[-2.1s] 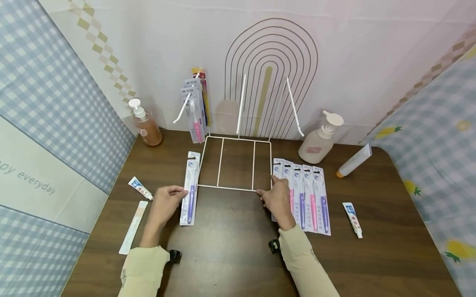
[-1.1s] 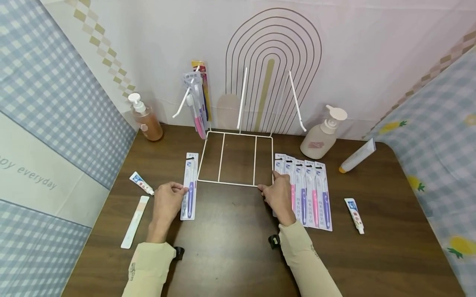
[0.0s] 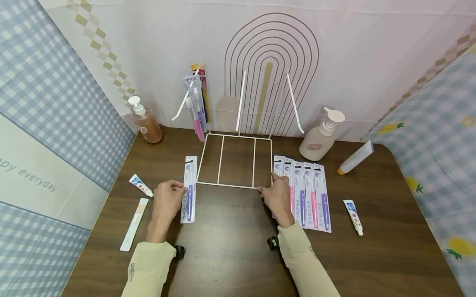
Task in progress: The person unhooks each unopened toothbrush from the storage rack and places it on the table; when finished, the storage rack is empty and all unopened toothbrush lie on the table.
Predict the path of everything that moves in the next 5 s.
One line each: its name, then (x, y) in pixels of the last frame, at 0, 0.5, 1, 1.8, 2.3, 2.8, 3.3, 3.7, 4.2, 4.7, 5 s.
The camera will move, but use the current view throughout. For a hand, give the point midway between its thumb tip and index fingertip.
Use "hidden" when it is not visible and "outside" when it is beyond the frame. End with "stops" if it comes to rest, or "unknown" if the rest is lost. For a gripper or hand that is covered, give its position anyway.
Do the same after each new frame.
pink toothbrush in white pack: (195, 113) (195, 113) (195, 113) (204, 123) (200, 173) (180, 189) stops
left hand: (188, 187) (188, 125) (194, 112) (200, 120) (199, 160) (179, 175) (180, 178) (180, 178) (181, 175) (192, 114) (192, 108)

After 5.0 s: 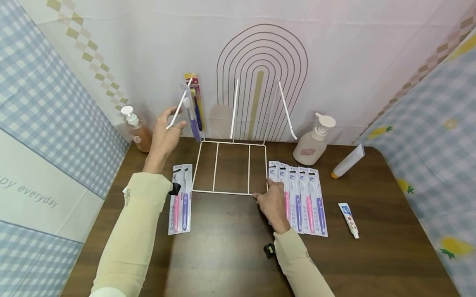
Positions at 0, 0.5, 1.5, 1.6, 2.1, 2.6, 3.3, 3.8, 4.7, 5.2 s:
purple toothbrush in white pack: (193, 115) (193, 113) (198, 118) (200, 119) (197, 142) (167, 183) (165, 198) stops
left hand: (185, 116) (190, 110) (196, 116) (197, 116) (194, 133) (166, 168) (164, 183) (167, 186) (168, 189) (165, 190)

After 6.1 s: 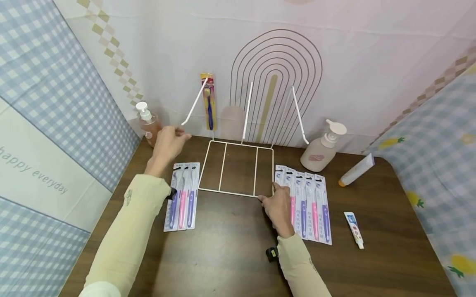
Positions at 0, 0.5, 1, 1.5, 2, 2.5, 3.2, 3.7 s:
blue toothbrush in yellow pack: (210, 102) (209, 102) (213, 105) (222, 112) (204, 156) (167, 189) (167, 194) (167, 195)
left hand: (191, 134) (206, 104) (209, 103) (218, 107) (200, 144) (165, 175) (166, 181) (163, 186)

